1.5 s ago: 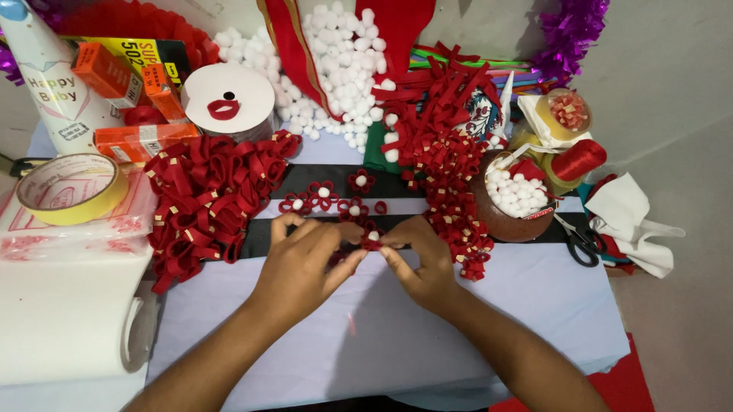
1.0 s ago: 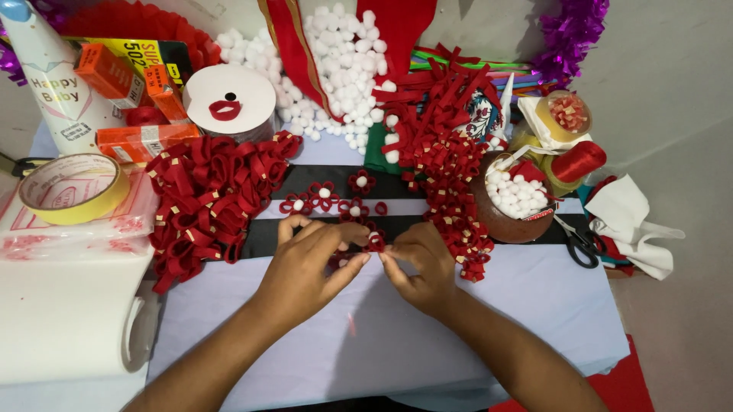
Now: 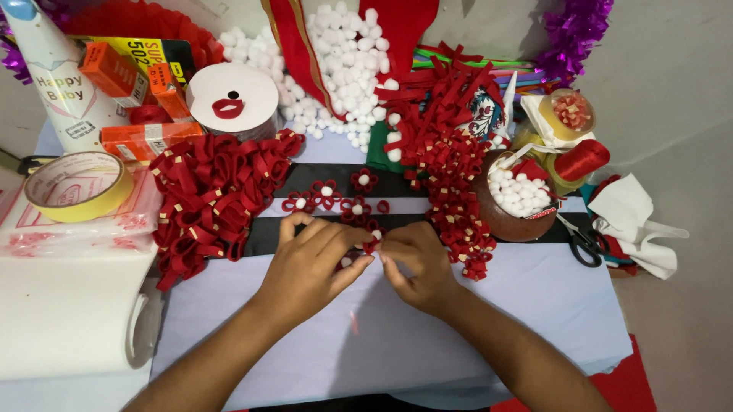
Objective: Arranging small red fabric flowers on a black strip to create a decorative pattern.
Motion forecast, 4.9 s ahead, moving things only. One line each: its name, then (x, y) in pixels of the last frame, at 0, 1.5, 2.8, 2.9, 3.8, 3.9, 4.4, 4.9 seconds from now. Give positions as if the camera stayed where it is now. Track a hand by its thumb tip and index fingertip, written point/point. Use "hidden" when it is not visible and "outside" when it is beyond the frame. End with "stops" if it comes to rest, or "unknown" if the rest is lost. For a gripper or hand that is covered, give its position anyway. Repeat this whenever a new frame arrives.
small red fabric loop: (372, 246) (393, 205) stops
left hand: (371, 255)/(369, 237) (365, 246)/(358, 219) (361, 244)/(355, 221) (361, 245)/(355, 222) (349, 240)/(355, 222) (348, 241)/(357, 221) (351, 242)/(357, 222) (361, 242)/(356, 232)
right hand: (385, 252)/(380, 263) (404, 208)/(399, 208) (452, 191)/(437, 192) (463, 187)/(442, 187) (418, 187)/(424, 169) (412, 182)/(420, 163) (416, 186)/(422, 188) (389, 235)/(385, 225)

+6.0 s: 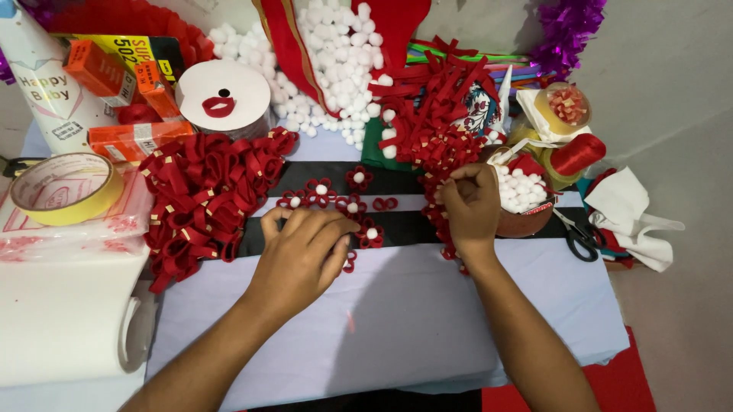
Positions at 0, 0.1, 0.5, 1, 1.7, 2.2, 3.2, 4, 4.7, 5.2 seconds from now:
small red fabric loop: hidden hidden hidden hidden (398, 214) (381, 237) (378, 252) (371, 245) hidden hidden
left hand: (348, 237)/(352, 229) (348, 237)/(351, 230) (348, 238)/(351, 232) (346, 237)/(351, 232) (348, 239)/(347, 241) (370, 261)/(370, 238) (367, 258)/(366, 249) (366, 255)/(360, 246) (358, 247)/(344, 248) (359, 246)/(354, 236)
right hand: (451, 184)/(455, 183) (446, 182)/(452, 179) (465, 174)/(478, 152) (473, 172)/(470, 166) (406, 212)/(389, 203) (377, 247)/(368, 233) (378, 241)/(368, 248) (374, 249)/(370, 246) (377, 258)/(372, 244) (399, 214)/(394, 209)

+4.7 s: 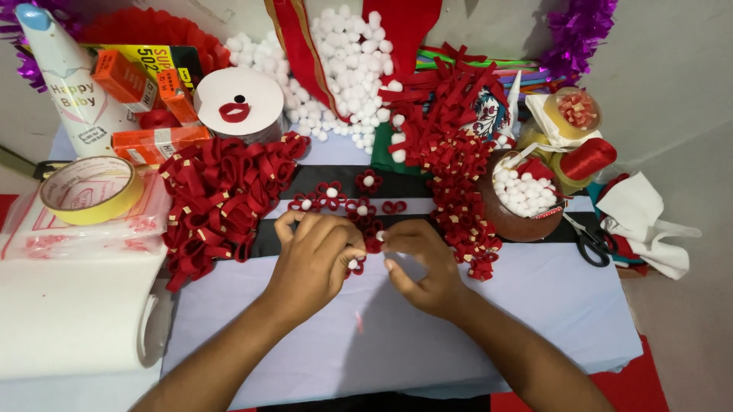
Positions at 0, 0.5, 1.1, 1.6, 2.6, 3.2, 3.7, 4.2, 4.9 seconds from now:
small red fabric loop: hidden hidden hidden hidden hidden hidden (414, 204) (378, 243) (372, 250)
left hand: (368, 248)/(354, 249) (368, 247)/(363, 237) (363, 242)/(362, 236) (361, 244)/(361, 239) (359, 244)/(364, 240) (363, 253)/(370, 255) (368, 251)/(367, 253) (378, 257)/(379, 228) (372, 260)/(379, 232)
right hand: (386, 259)/(381, 245) (408, 217)/(403, 211) (406, 212)/(412, 211) (405, 216)/(412, 213) (448, 200)/(431, 184) (447, 196)/(460, 200) (411, 215)/(410, 215) (392, 237)/(381, 245) (383, 249)/(379, 247)

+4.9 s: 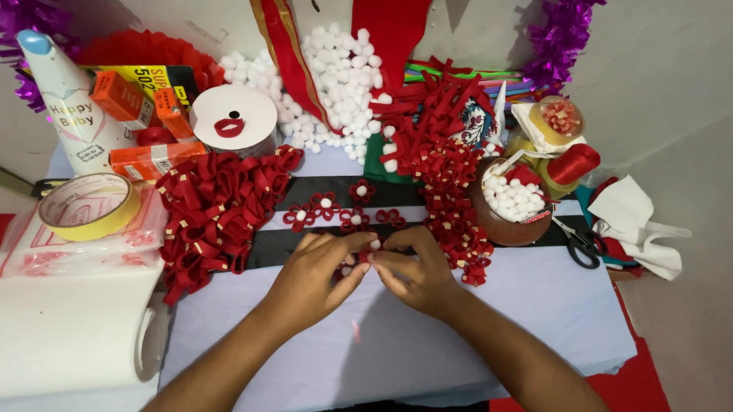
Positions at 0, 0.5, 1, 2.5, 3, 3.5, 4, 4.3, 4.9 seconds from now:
small red fabric loop: (365, 257) (391, 220) hidden hidden hidden hidden hidden hidden hidden
left hand: (366, 267)/(372, 239) (358, 252)/(362, 227) (357, 253)/(364, 233) (358, 255)/(363, 241) (356, 254)/(362, 246) (359, 256)/(357, 255) stops
right hand: (376, 256)/(372, 254) (398, 221)/(396, 222) (388, 231)/(388, 229) (422, 207)/(414, 207) (487, 174)/(474, 170) (441, 186)/(456, 200) (430, 206)/(445, 205) (434, 202)/(446, 203) (423, 200)/(431, 194)

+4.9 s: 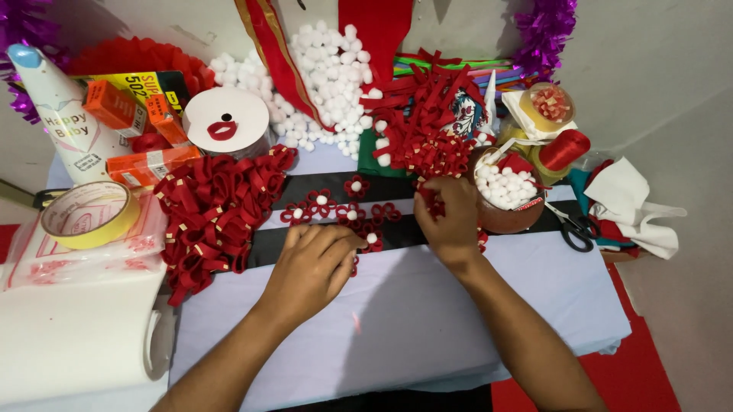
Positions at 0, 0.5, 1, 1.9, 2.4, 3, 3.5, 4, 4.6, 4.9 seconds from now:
small red fabric loop: (421, 187) (410, 189) (408, 191) (408, 191) (398, 201) (391, 213) (367, 249) stops
right hand: (417, 193)/(425, 187) (417, 196)/(411, 187) (415, 199)/(408, 190) (415, 199)/(409, 189) (408, 204)/(399, 196) (399, 219)/(393, 211) (375, 249)/(365, 248) (371, 255)/(364, 250) (367, 259)/(364, 256) (366, 261)/(363, 257)

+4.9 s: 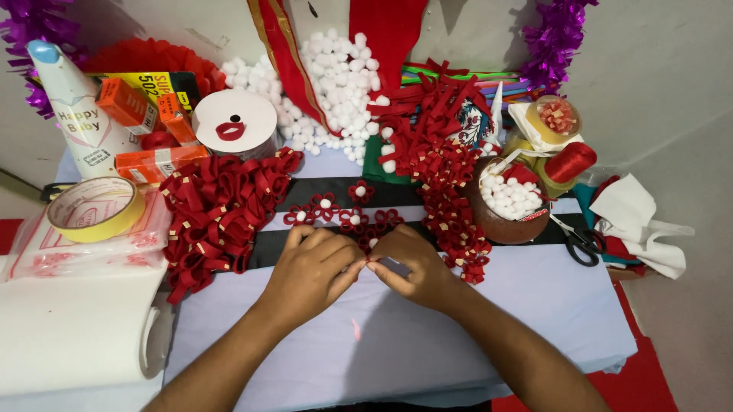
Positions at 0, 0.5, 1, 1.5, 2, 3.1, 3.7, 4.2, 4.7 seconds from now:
small red fabric loop: (368, 256) (367, 252) (367, 251) (381, 240) hidden hidden hidden hidden hidden
left hand: (366, 261)/(355, 266) (361, 254)/(356, 251) (359, 253)/(352, 252) (356, 250)/(352, 242) stops
right hand: (366, 264)/(364, 260) (375, 257)/(367, 252) (375, 257)/(367, 250) (382, 244)/(379, 238) (395, 235)/(399, 234) (406, 218)/(412, 215) (396, 241)/(398, 232) (391, 237)/(395, 235) (393, 241)/(391, 220)

